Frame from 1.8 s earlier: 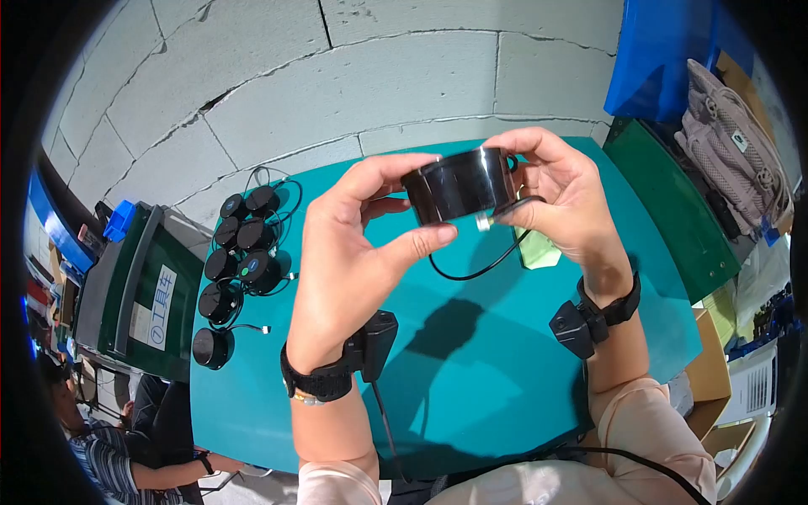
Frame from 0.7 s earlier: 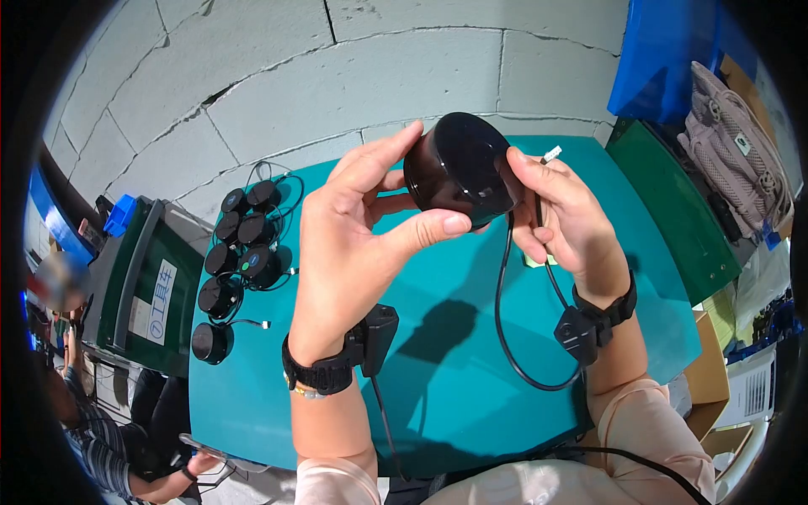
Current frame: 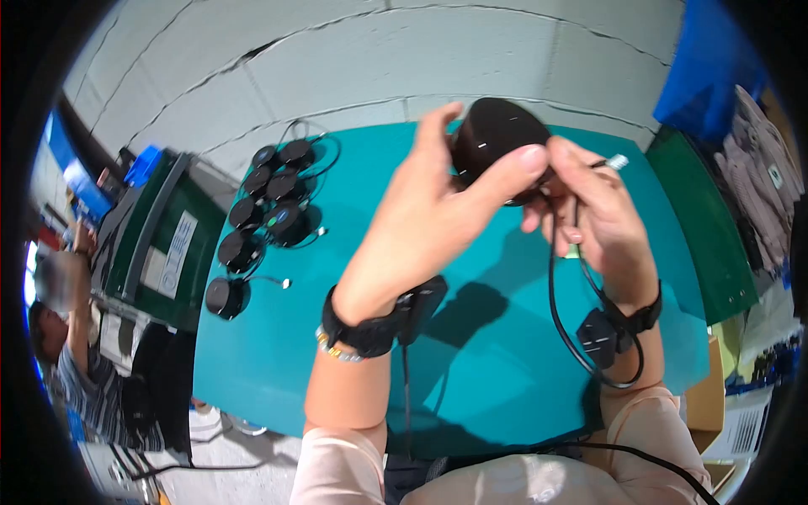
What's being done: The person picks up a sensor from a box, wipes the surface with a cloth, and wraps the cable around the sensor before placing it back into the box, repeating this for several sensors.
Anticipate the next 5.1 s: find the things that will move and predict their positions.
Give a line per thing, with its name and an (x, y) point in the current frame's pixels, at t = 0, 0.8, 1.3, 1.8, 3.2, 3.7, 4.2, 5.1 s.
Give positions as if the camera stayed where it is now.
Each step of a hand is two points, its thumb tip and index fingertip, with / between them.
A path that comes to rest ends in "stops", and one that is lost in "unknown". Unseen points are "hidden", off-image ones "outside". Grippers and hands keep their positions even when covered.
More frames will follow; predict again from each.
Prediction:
round black sensor with long cable: (502, 150) (431, 108) (556, 210) (586, 260) (525, 119) (556, 142) (662, 270) (642, 451)
left hand: (538, 154)/(482, 123) (399, 92)/(438, 95) (564, 205)/(562, 176) (595, 241)/(591, 231) (455, 111)/(498, 92) (507, 119)/(520, 99) (659, 239)/(647, 216) (621, 402)/(644, 312)
right hand: (560, 137)/(518, 162) (609, 115)/(583, 170) (588, 129)/(586, 121) (663, 111)/(655, 111) (613, 130)/(592, 108) (594, 144)/(558, 143) (698, 261)/(668, 249) (646, 454)/(641, 454)

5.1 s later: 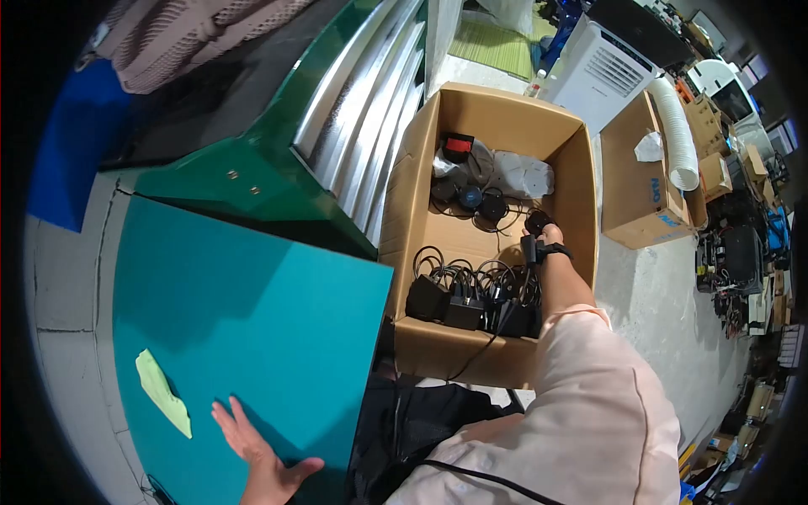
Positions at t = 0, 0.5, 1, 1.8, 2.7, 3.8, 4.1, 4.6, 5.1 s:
round black sensor with long cable: (538, 223) (520, 209) hidden hidden hidden hidden hidden hidden hidden
light green cloth: (163, 394) (163, 394) (163, 394) (163, 394) (163, 394) (163, 394) (163, 394) (139, 422) hidden
left hand: (324, 467)/(230, 402) (225, 417)/(206, 415) (320, 458)/(227, 403) outside unknown
right hand: (545, 220)/(542, 224) (524, 207)/(525, 216) (512, 197)/(525, 191) outside unknown

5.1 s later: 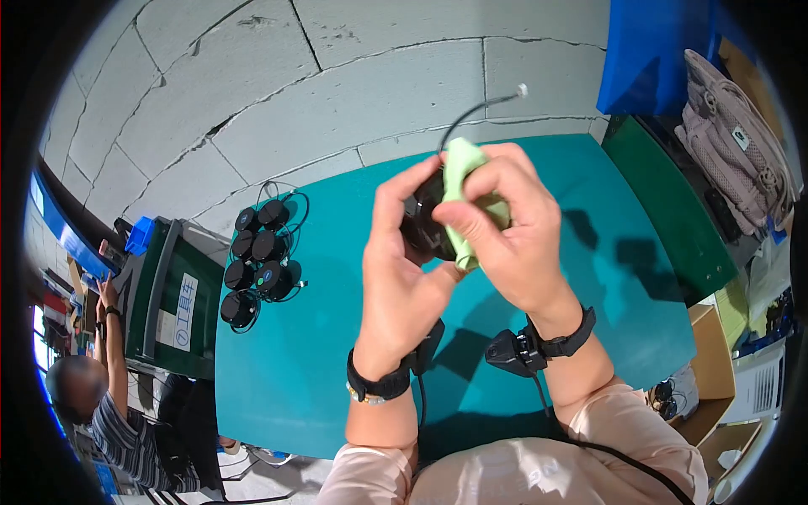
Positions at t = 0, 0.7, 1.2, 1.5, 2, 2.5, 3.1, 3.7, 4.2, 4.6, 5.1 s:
round black sensor with short cable: (432, 217) (456, 206) (435, 188) (455, 193) (421, 208) (457, 206) (455, 208) (457, 209) (451, 205) (466, 207) (463, 207)
light green cloth: (472, 199) (542, 177) (555, 228) stops
left hand: (467, 248)/(434, 163) (500, 261)/(433, 159) (369, 197)/(439, 178) (384, 177)/(463, 165) (362, 185)/(414, 170) (405, 193)/(448, 182) (399, 191)/(446, 180) stops
right hand: (439, 214)/(467, 205) (522, 158)/(535, 165) (538, 176)/(551, 158) (473, 193)/(479, 153) (570, 127)/(570, 108) (606, 131)/(556, 152) (612, 131)/(575, 175) (615, 132)/(578, 174) (613, 128)/(536, 123) (631, 129)/(556, 108) (626, 129)/(572, 122)

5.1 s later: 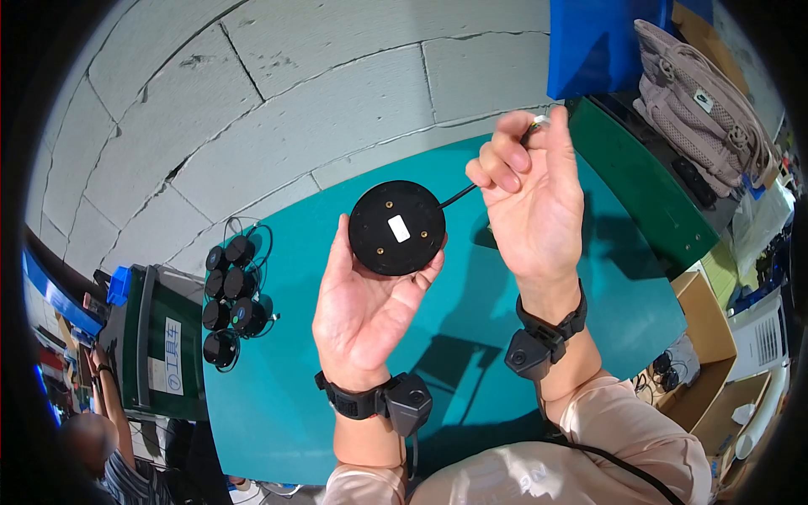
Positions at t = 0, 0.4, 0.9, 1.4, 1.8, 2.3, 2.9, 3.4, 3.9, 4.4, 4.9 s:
round black sensor with short cable: (396, 229) (390, 229) (390, 229) (392, 231) (390, 229) (377, 213) (387, 205) (372, 227) (350, 228) (696, 286) (695, 380)
left hand: (343, 219)/(389, 196) (338, 219)/(382, 197) (337, 219)/(382, 196) (339, 218)/(386, 195) (337, 220)/(380, 196) (313, 218)/(372, 187) (308, 220)/(362, 192) (288, 224)/(364, 190) (287, 230)/(311, 199) (538, 349)/(521, 274) (563, 371)/(571, 317)
right hand: (565, 113)/(501, 118) (574, 112)/(485, 109) (545, 130)/(498, 132) (542, 134)/(495, 139) (545, 127)/(502, 142) (401, 199)/(413, 140) (411, 180)/(409, 147) (397, 232)/(381, 177) (387, 268)/(408, 203) (679, 313)/(708, 282) (702, 380)/(696, 378)

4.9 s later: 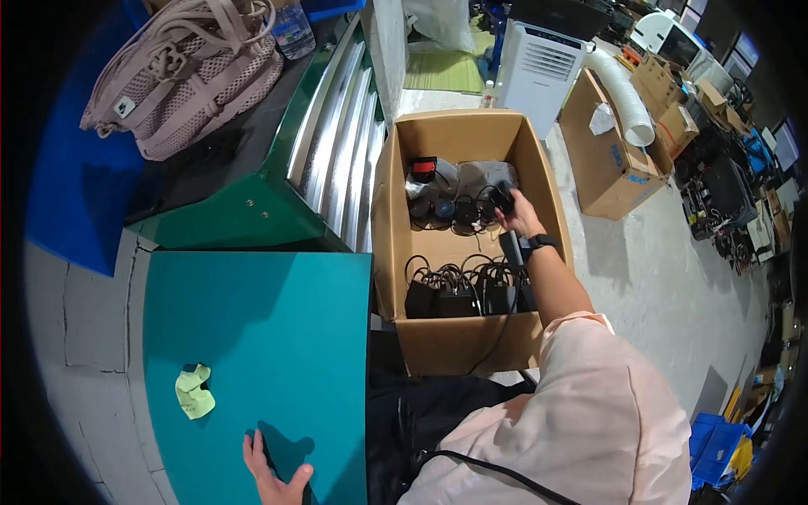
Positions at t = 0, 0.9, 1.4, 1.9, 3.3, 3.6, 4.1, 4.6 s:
light green cloth: (194, 391) (194, 391) (194, 391) (194, 391) (194, 391) (194, 391) (195, 401) outside
left hand: (303, 466)/(257, 433) (323, 421)/(251, 379) (351, 466)/(257, 426) (277, 459)/(243, 442) outside outside unknown
right hand: (509, 188)/(501, 194) (511, 208)/(516, 216) (512, 206)/(507, 213) (446, 116)/(440, 106) outside outside (186, 416)/(178, 398) outside

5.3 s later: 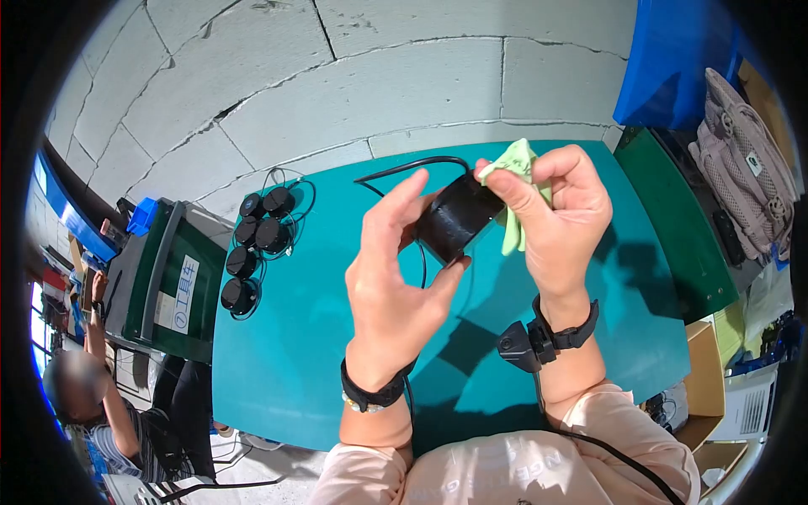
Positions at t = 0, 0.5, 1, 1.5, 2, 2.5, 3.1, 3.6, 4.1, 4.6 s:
round black sensor with green and blue stickers: (460, 217) (396, 213) (416, 190) (441, 204) (368, 213) (359, 198) (353, 206) (285, 224) (193, 296) (304, 214)
light green cloth: (518, 187) (414, 222) (489, 175) (467, 150) (455, 173) (391, 230) (544, 236) stops
left hand: (461, 256)/(416, 176) (413, 242)/(380, 193) (467, 245)/(372, 163) (486, 265)/(380, 153) (292, 227)/(367, 168) (297, 208)/(357, 192) (297, 205)/(374, 179) (245, 235)/(292, 191) (172, 305)/(174, 267) (246, 224)/(281, 190)
right hand: (490, 179)/(526, 178) (420, 248)/(426, 244) (452, 200)/(472, 145) (461, 217)/(463, 141) (464, 221)/(445, 173) (400, 264)/(385, 221) (530, 182)/(542, 165) (460, 203)/(463, 217) (531, 168)/(511, 160) (493, 168)/(483, 163)

